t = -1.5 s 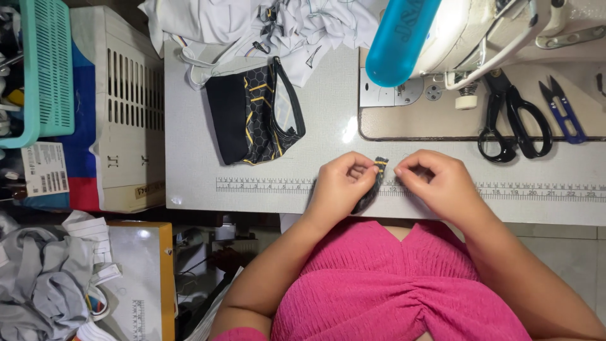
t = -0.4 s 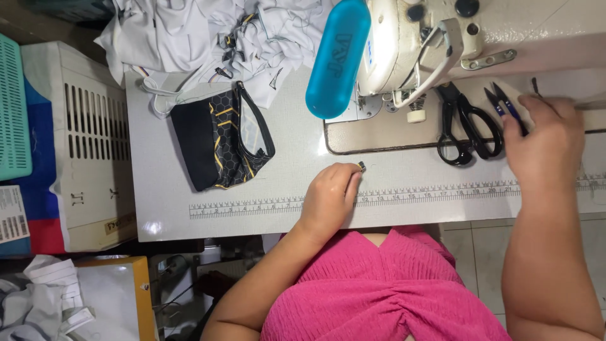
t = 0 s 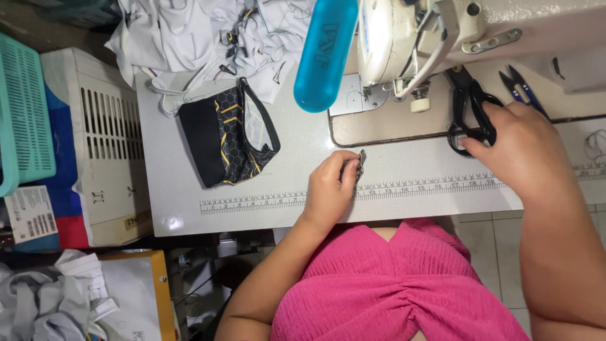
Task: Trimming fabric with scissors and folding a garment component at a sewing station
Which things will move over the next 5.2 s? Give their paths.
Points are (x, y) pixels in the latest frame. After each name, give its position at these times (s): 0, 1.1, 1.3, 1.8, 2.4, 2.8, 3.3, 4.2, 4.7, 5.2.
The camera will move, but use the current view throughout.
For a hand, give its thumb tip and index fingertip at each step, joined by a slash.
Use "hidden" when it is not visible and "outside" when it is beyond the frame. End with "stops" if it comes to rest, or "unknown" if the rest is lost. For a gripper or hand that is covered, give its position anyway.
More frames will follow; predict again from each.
black and yellow patterned fabric strap loop: (360, 167) (354, 161) (356, 159) (353, 157) (357, 158) (351, 179) (356, 173) (366, 197) (362, 197) (357, 195)
large black tailor scissors: (469, 106) (441, 221) (436, 218) (428, 213) (424, 210) (462, 211) (502, 106) (485, 95) stops
left hand: (354, 164)/(357, 162) (352, 164)/(355, 164) (353, 164)/(356, 164) (353, 166)/(356, 165) (355, 167)/(358, 167) (341, 162)/(343, 163) (360, 191)/(343, 181) (351, 191)/(353, 174) (343, 192)/(348, 177) (369, 211)/(356, 176)
right hand: (466, 139)/(488, 105) (495, 242)/(451, 250) (489, 235)/(450, 248) (474, 233)/(445, 243) (473, 232)/(443, 242) (514, 248)/(488, 237) (494, 135)/(514, 123) (387, 190)/(370, 174) (383, 193)/(372, 174) (381, 191)/(375, 179)

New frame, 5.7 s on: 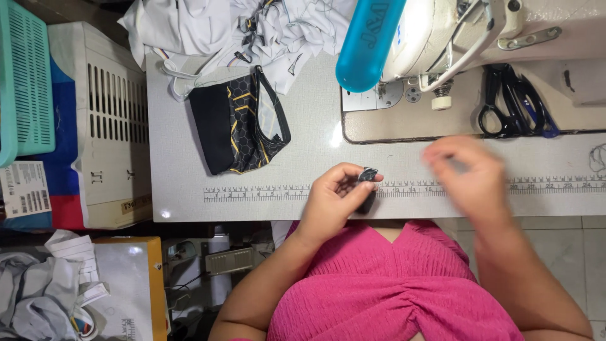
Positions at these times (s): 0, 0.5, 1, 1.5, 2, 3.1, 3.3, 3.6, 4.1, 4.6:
black and yellow patterned fabric strap loop: (367, 188) (355, 192) (360, 184) (362, 197) (358, 198) (360, 202) (360, 201) (342, 198) (341, 191) (369, 200)
large black tailor scissors: (505, 98) (504, 94) (500, 228) (447, 236) (449, 236) (517, 139) (499, 104) (492, 90) stops
left hand: (375, 186)/(373, 177) (364, 176)/(372, 174) (367, 180)/(366, 186) (376, 199)/(377, 203) (376, 200)/(377, 202) (360, 178)/(378, 184) (365, 188)/(373, 185) (348, 190)/(353, 183) (348, 185)/(351, 174) (367, 186)/(372, 176)
right hand: (429, 156)/(430, 155) (495, 115)/(515, 115) (550, 277)/(526, 247) (499, 293)/(460, 258) (482, 279)/(463, 258) (516, 189)/(541, 189) (482, 135)/(512, 122) (481, 111)/(496, 87) (384, 216)/(369, 188) (445, 210)/(428, 198)

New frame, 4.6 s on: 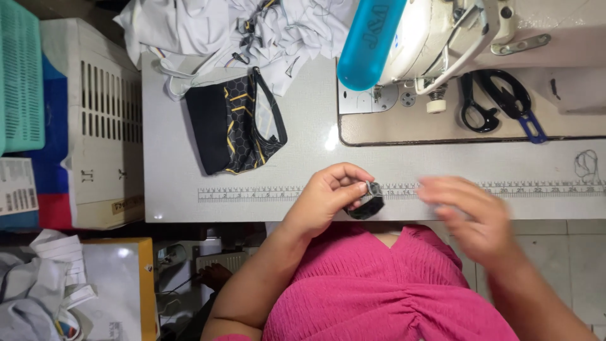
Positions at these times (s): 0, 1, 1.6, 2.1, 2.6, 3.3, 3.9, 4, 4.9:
black and yellow patterned fabric strap loop: (366, 202) (378, 197) (374, 194) (371, 195) (364, 203) (367, 206) stops
left hand: (365, 188)/(369, 178) (373, 218)/(363, 184) (356, 192)/(361, 194) (360, 196)/(362, 198) (362, 206)/(363, 196) (363, 193)/(362, 192) (360, 189)/(364, 188) (360, 187)/(364, 187) (360, 184)/(362, 186)
right hand: (441, 212)/(425, 200) (374, 195)/(384, 196) (378, 196)/(378, 209) (369, 204)/(374, 206) (369, 204)/(360, 191) (371, 197)/(362, 182) (370, 197)/(364, 194) (370, 196)/(364, 196) (372, 193)/(369, 197)

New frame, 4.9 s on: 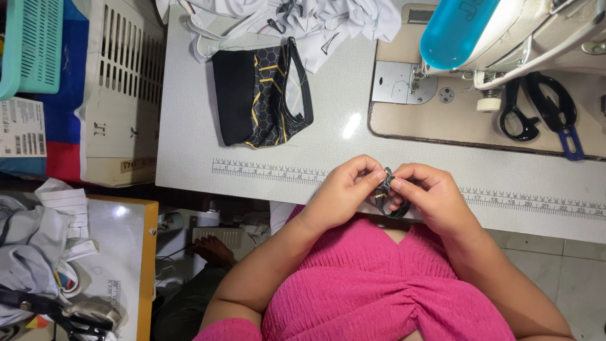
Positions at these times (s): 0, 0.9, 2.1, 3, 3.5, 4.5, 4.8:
black and yellow patterned fabric strap loop: (389, 193) (381, 177) (392, 173) (384, 190) (407, 185) (428, 194) (411, 194)
black and yellow honeycomb garment piece: (260, 96) (260, 96) (260, 96) (256, 92) (198, 89) (323, 152) (324, 154)
left hand: (383, 172)/(384, 175) (367, 158)/(369, 157) (356, 150)/(359, 151) (301, 111)/(295, 93) (181, 153)/(200, 114) (355, 198)/(364, 188) (347, 199)/(357, 189)
right hand: (392, 184)/(389, 187) (393, 182)/(392, 167) (437, 168)/(416, 157) (392, 188)/(392, 185) (423, 181)/(425, 178) (431, 187)/(431, 180) (408, 189)/(406, 184)

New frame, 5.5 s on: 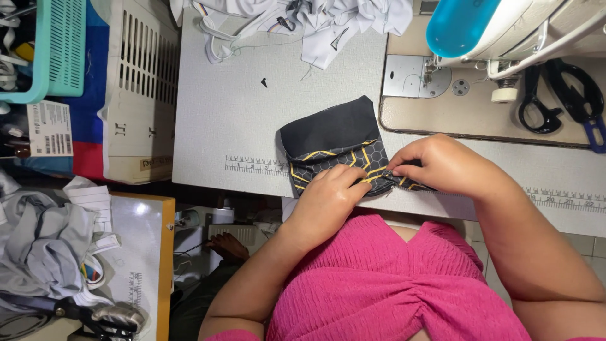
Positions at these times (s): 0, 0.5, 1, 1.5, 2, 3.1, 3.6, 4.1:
black and yellow patterned fabric strap loop: (409, 179) (405, 177) (400, 180) (402, 179) (400, 178) (404, 178) (403, 181) (423, 180)
left hand: (360, 194)/(366, 187) (358, 194)/(366, 187) (299, 180)/(317, 174) (310, 191)/(313, 188) (260, 174)/(262, 175) (375, 184)/(388, 171) (379, 184)/(382, 174) (379, 177)/(390, 160)
right hand: (396, 171)/(390, 172) (392, 172)/(392, 168) (394, 182)/(393, 174) (394, 179)/(395, 174) (393, 179)/(395, 175) (393, 174)/(397, 168) (396, 178)/(390, 170) (413, 173)/(407, 168)

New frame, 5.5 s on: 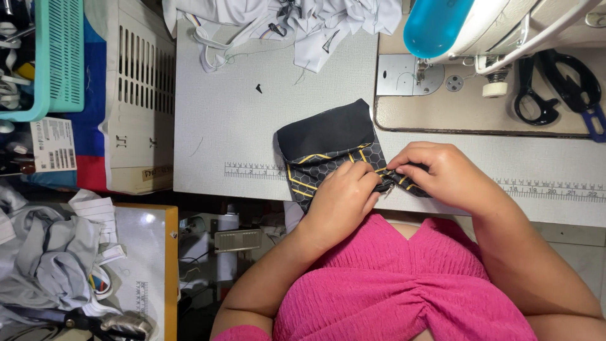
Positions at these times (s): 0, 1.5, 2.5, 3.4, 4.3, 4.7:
black and yellow patterned fabric strap loop: (407, 179) (406, 166) (405, 162) (405, 157) (411, 156) (411, 156)
black and yellow honeycomb garment piece: (330, 152) (330, 152) (345, 150) (351, 172) (337, 161) (337, 161)
left hand: (376, 195)/(375, 184) (377, 195)/(383, 178) (362, 114)/(357, 105) (357, 140)/(361, 120) (380, 182)/(388, 170) (380, 183)/(389, 170)
right hand: (398, 168)/(392, 170) (397, 184)/(395, 177) (398, 182)/(395, 181) (402, 178)/(399, 176) stops

